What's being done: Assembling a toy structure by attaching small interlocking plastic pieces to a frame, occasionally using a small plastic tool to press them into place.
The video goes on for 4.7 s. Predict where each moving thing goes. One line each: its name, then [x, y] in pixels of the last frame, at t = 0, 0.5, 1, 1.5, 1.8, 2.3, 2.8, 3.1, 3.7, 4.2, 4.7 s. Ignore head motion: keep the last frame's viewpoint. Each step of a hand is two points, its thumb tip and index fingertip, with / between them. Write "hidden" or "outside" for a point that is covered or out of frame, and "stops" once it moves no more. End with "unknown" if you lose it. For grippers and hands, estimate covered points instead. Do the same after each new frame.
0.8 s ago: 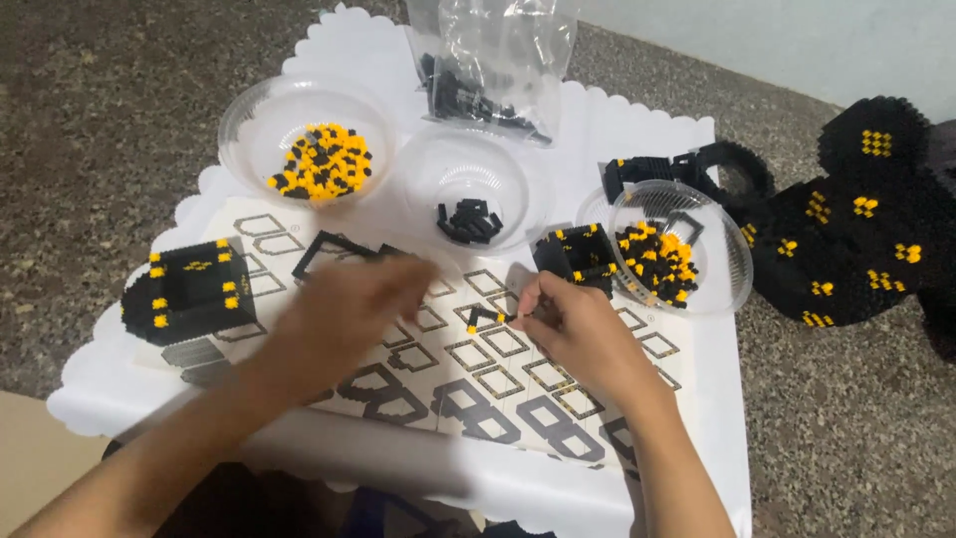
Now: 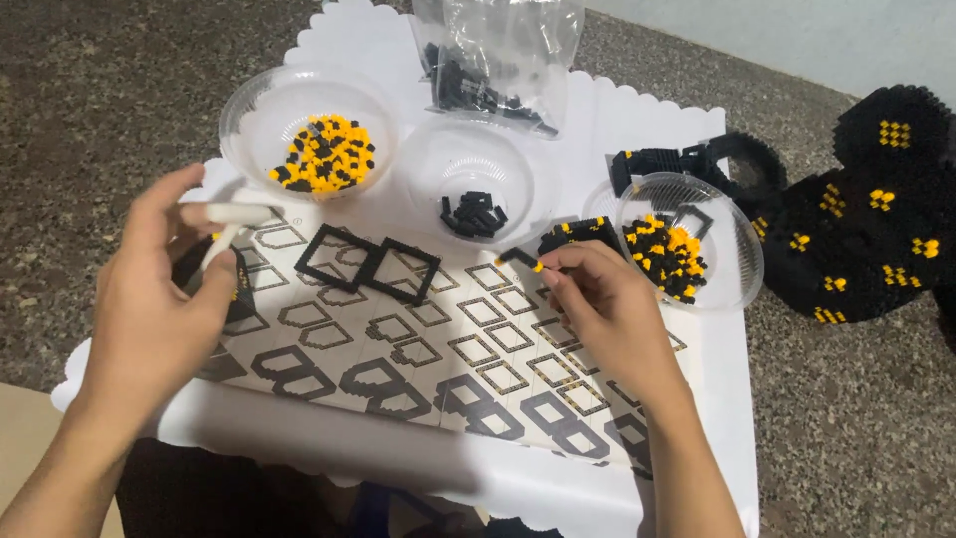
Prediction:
small black and yellow brick frame section: [521, 259] [545, 230] [486, 194] [486, 190] [487, 189] [500, 232] [513, 254] [518, 282] [524, 293] [545, 285] [571, 268]
left hand: [223, 261]/[199, 176] [437, 227]/[446, 200] [480, 193]/[492, 195] [478, 189]/[488, 194] [478, 190]/[487, 194] [508, 236]/[511, 243] [510, 257]/[510, 267] [513, 288]/[504, 290] [525, 273]/[529, 260] [488, 210]/[502, 187] [459, 168]/[481, 148]
right hand: [549, 276]/[539, 270] [568, 257]/[562, 248] [671, 218]/[674, 212] [676, 267]/[678, 242] [677, 266]/[680, 245] [568, 260]/[555, 256] [547, 269]/[546, 256] [533, 279]/[538, 263] [533, 275]/[537, 258] [558, 275]/[569, 239] [579, 256]/[592, 226]

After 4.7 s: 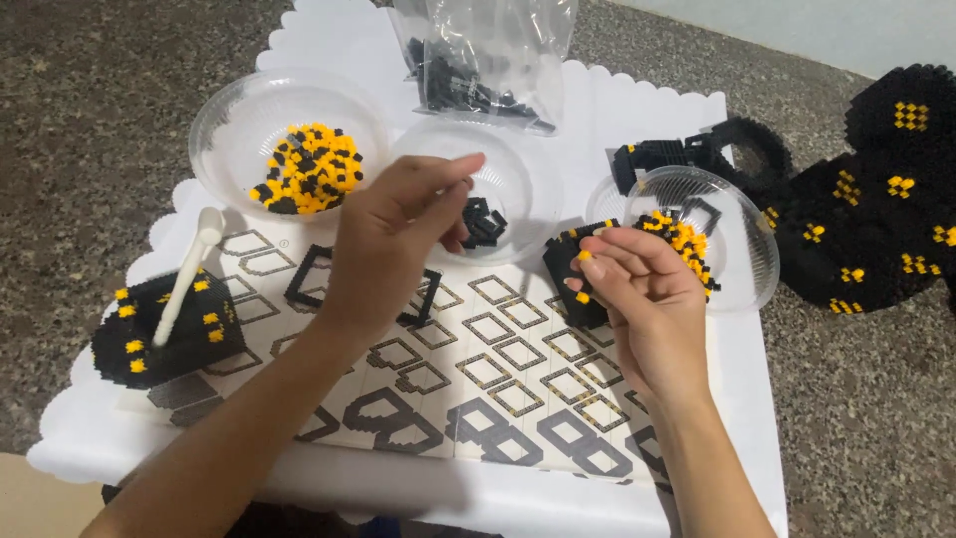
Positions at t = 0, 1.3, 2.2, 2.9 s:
small black and yellow brick frame section: [584, 281] [559, 296] [560, 301] [565, 307]
left hand: [461, 186]/[484, 162] [526, 279]/[534, 266] [529, 285]/[535, 273] [537, 298]/[540, 286]
right hand: [593, 269]/[605, 234] [556, 293]/[581, 239] [562, 300]/[586, 247] [566, 301]/[584, 261]

